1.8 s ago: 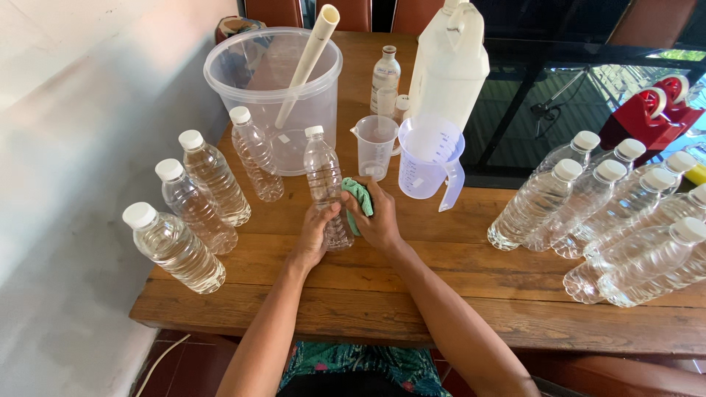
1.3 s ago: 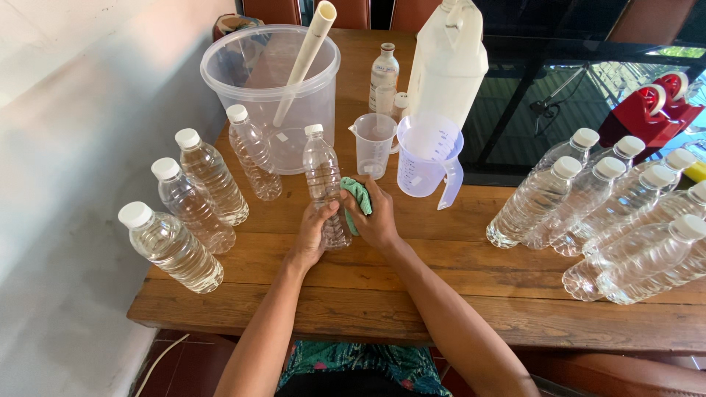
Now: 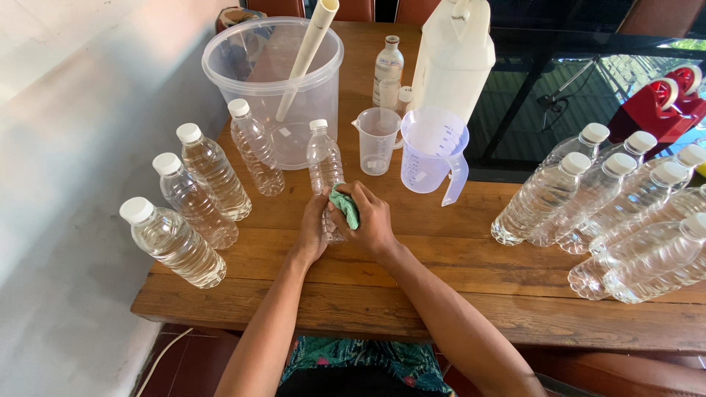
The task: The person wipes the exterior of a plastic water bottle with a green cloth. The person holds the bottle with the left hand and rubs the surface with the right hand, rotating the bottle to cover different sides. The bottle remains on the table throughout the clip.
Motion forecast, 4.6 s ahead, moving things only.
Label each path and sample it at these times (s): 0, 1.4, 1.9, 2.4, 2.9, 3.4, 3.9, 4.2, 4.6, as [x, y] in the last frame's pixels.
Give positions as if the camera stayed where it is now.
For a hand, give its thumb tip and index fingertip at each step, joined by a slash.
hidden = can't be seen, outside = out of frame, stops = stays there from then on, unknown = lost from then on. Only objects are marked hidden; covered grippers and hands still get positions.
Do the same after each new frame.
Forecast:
clear plastic bottle with white cap: [327, 180] [341, 188] [329, 179] [335, 184] [334, 185] [332, 183] [331, 179] [337, 184] [319, 176]
green cloth: [344, 205] [371, 188] [343, 208] [357, 196] [357, 199] [354, 202] [343, 209] [358, 198] [347, 206]
left hand: [331, 188]/[340, 192] [340, 196]/[354, 189] [325, 189]/[342, 189] [330, 191]/[347, 195] [331, 188]/[346, 190] [330, 187]/[345, 189] [331, 186]/[341, 175] [344, 193]/[352, 191] [314, 182]/[303, 163]
right hand: [332, 208]/[334, 191] [362, 180]/[364, 170] [330, 214]/[334, 200] [344, 192]/[346, 181] [343, 193]/[347, 185] [342, 195]/[344, 188] [331, 210]/[332, 196] [347, 192]/[349, 179] [333, 205]/[336, 193]

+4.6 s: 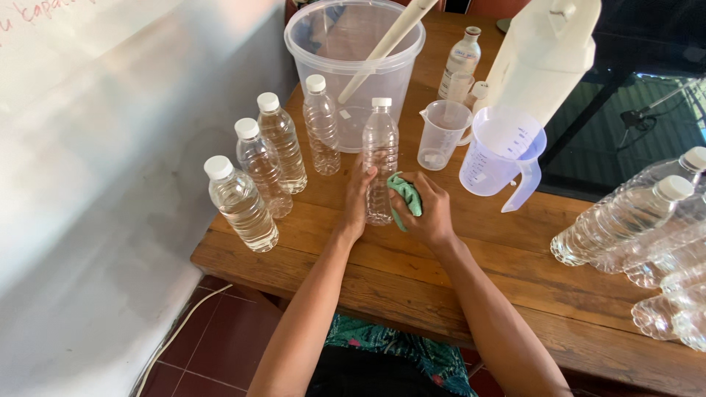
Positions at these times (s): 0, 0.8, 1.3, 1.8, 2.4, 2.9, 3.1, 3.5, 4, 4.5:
clear plastic bottle with white cap: [379, 162] [363, 155] [357, 156] [356, 156] [372, 163] [382, 165] [383, 165] [386, 162] [378, 168] [374, 172]
left hand: [376, 167]/[365, 147] [359, 158]/[343, 144] [353, 154]/[336, 142] [351, 152]/[331, 145] [371, 168]/[372, 157] [386, 172]/[385, 154] [381, 171]/[392, 162] [376, 172]/[388, 160] [386, 176]/[390, 162] [385, 191]/[387, 178]
right hand: [391, 193]/[396, 182] [394, 191]/[397, 182] [394, 191]/[397, 182] [393, 192]/[396, 182] [392, 189]/[397, 179] [390, 187]/[402, 176] [386, 191]/[394, 180] [403, 178]/[411, 170] [394, 185]/[399, 169] [393, 189]/[402, 173]

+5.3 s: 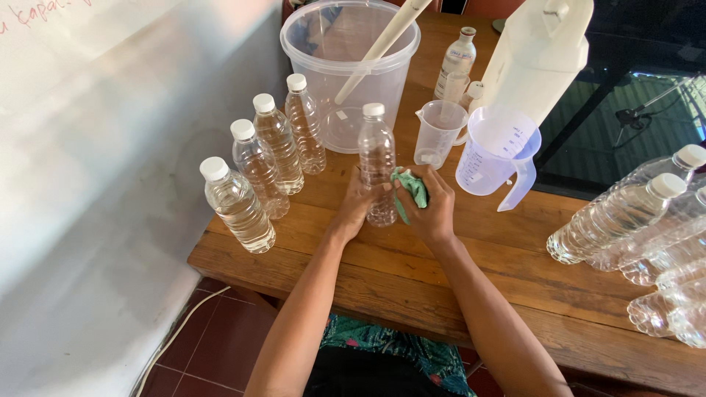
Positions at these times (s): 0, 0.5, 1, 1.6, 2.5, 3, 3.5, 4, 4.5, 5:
clear plastic bottle with white cap: [377, 165] [384, 168] [387, 172] [388, 174] [386, 173] [387, 173] [387, 174] [386, 174] [383, 172] [380, 168]
left hand: [395, 189]/[380, 166] [402, 195]/[390, 167] [402, 196]/[394, 178] [401, 194]/[397, 180] [396, 193]/[394, 181] [395, 192]/[395, 180] [399, 195]/[396, 180] [399, 194]/[397, 179] [393, 190]/[392, 181] [389, 187]/[389, 180]
right hand: [398, 182]/[402, 176] [401, 177]/[407, 176] [405, 177]/[409, 172] [401, 184]/[395, 176] [410, 176]/[407, 170] [412, 177]/[409, 165] [406, 177]/[403, 168] [397, 180]/[402, 169] [393, 186]/[399, 176] [389, 190]/[394, 185]

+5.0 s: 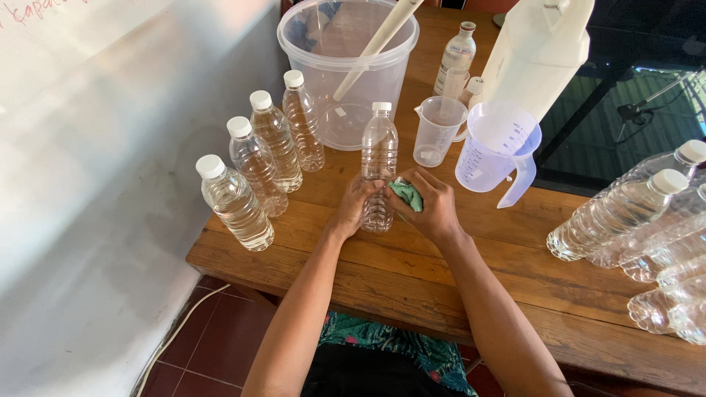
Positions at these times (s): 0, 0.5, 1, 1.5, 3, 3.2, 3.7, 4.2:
clear plastic bottle with white cap: [378, 167] [378, 167] [372, 161] [390, 173] [389, 170] [389, 169] [401, 172] [392, 163]
green cloth: [406, 194] [405, 195] [397, 212] [416, 187] [408, 194] [403, 197] [433, 181] [413, 191]
left hand: [388, 185]/[388, 178] [384, 180]/[386, 178] [375, 170]/[381, 176] [394, 190]/[399, 187] [397, 186]/[399, 160] [390, 181]/[401, 170] [394, 189]/[400, 163] [377, 174]/[384, 148]
right hand: [387, 188]/[393, 183] [385, 193]/[394, 188] [377, 216]/[384, 207] [405, 177]/[409, 172] [396, 192]/[400, 186] [389, 196]/[395, 188] [425, 168]/[429, 165] [402, 182]/[407, 177]

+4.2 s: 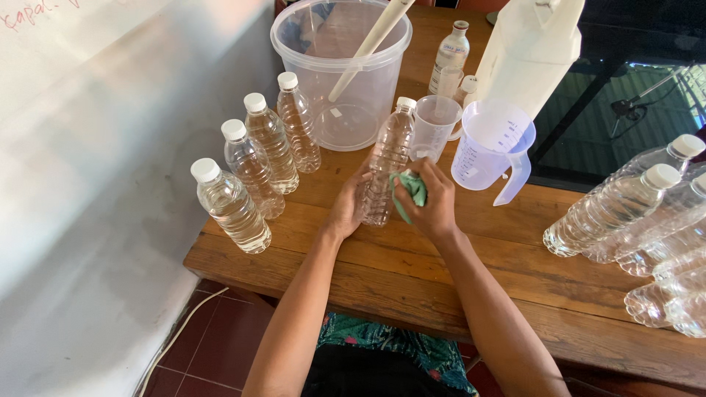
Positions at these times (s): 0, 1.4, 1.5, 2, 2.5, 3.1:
clear plastic bottle with white cap: [388, 162] [343, 137] [338, 135] [337, 131] [333, 128] [333, 126]
left hand: [374, 174]/[380, 148] [358, 160]/[327, 136] [355, 158]/[323, 136] [353, 155]/[323, 141] [345, 156]/[324, 150] [342, 160]/[325, 149]
right hand: [398, 181]/[403, 177] [390, 187]/[392, 182] stops

